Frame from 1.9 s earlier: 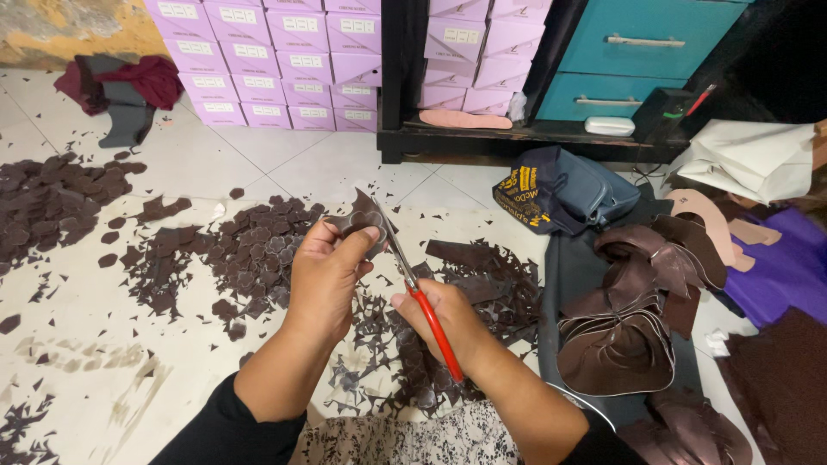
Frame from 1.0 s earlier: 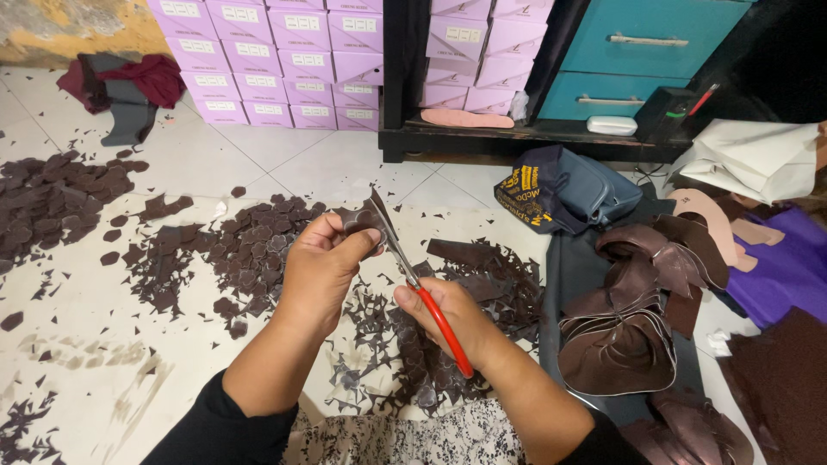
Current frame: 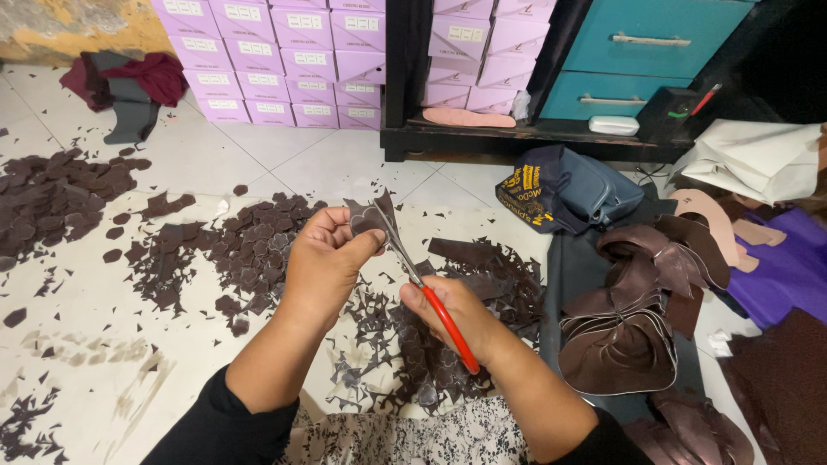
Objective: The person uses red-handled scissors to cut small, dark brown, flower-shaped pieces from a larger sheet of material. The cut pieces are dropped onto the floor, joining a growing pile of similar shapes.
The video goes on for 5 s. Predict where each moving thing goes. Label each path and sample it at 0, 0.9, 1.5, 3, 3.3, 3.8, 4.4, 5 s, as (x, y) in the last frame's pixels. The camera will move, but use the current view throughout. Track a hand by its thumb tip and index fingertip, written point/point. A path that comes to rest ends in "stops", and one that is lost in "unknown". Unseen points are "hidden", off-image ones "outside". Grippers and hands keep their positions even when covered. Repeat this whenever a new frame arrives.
small dark brown fabric piece: (370, 220) (373, 224) (379, 224) (387, 225) (386, 226) (369, 227) (356, 215) (362, 219)
left hand: (378, 233)/(368, 217) (383, 237)/(372, 225) (388, 236)/(375, 230) (389, 230)/(390, 233) (389, 231)/(390, 231) (375, 228)/(379, 228) (369, 224)/(369, 220) (378, 230)/(373, 227)

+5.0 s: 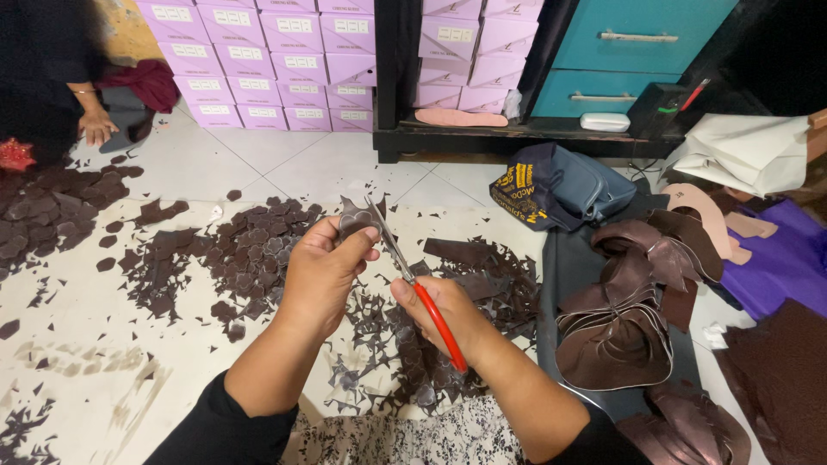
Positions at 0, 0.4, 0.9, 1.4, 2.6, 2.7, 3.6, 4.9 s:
small dark brown fabric piece: (357, 221) (355, 218) (356, 221) (353, 221) (374, 229) (376, 228) (384, 231) (369, 225)
left hand: (373, 232)/(367, 229) (367, 229)/(363, 225) (371, 232)/(354, 210) (362, 228)/(342, 207) (380, 237)/(373, 231) (379, 237)/(372, 235) (384, 235)/(378, 242) (373, 222)/(376, 225)

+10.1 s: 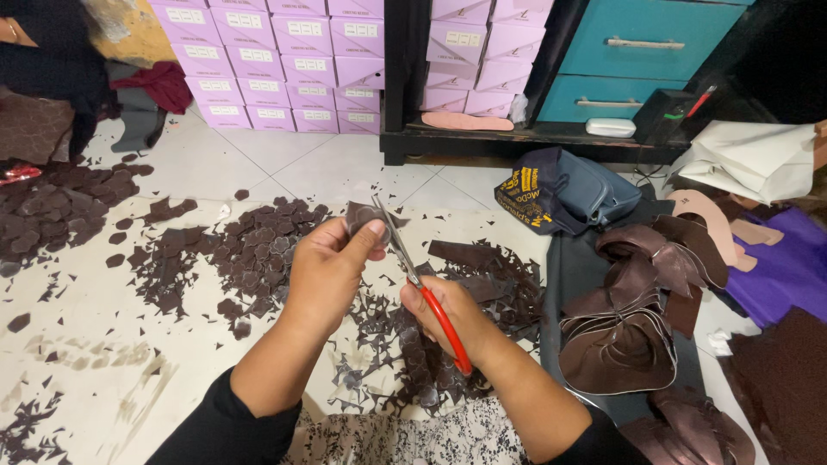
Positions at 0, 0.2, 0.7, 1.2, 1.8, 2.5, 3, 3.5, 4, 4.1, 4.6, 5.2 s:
small dark brown fabric piece: (368, 222) (373, 225) (372, 225) (384, 234) (387, 235) (379, 238) (368, 235) (362, 225) (374, 222) stops
left hand: (378, 225)/(384, 229) (384, 231)/(390, 234) (380, 230)/(383, 229) (391, 234)/(391, 238) (394, 236)/(390, 240) (384, 232)/(380, 233) (375, 233)/(376, 232) (373, 235)/(371, 227) (377, 233)/(380, 230) stops

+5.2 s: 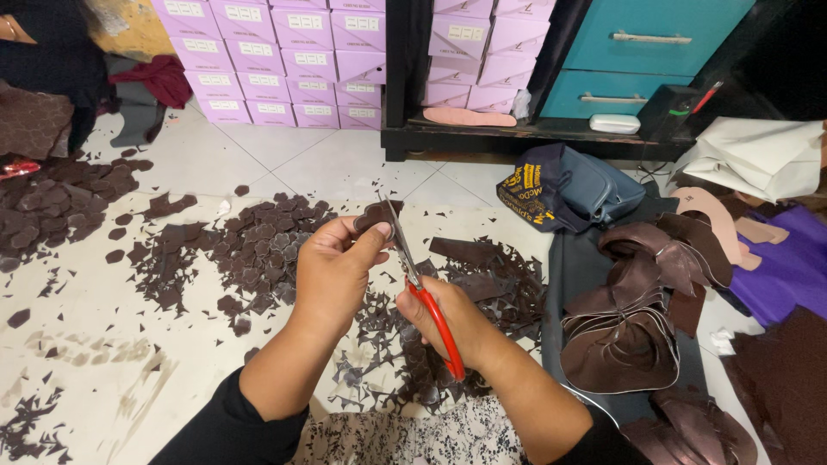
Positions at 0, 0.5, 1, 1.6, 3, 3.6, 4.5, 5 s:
right hand: (402, 296)/(409, 312) (407, 285)/(420, 315) (402, 290)/(409, 306) (409, 286)/(416, 313) (412, 279)/(419, 306) (409, 281)/(417, 309) stops

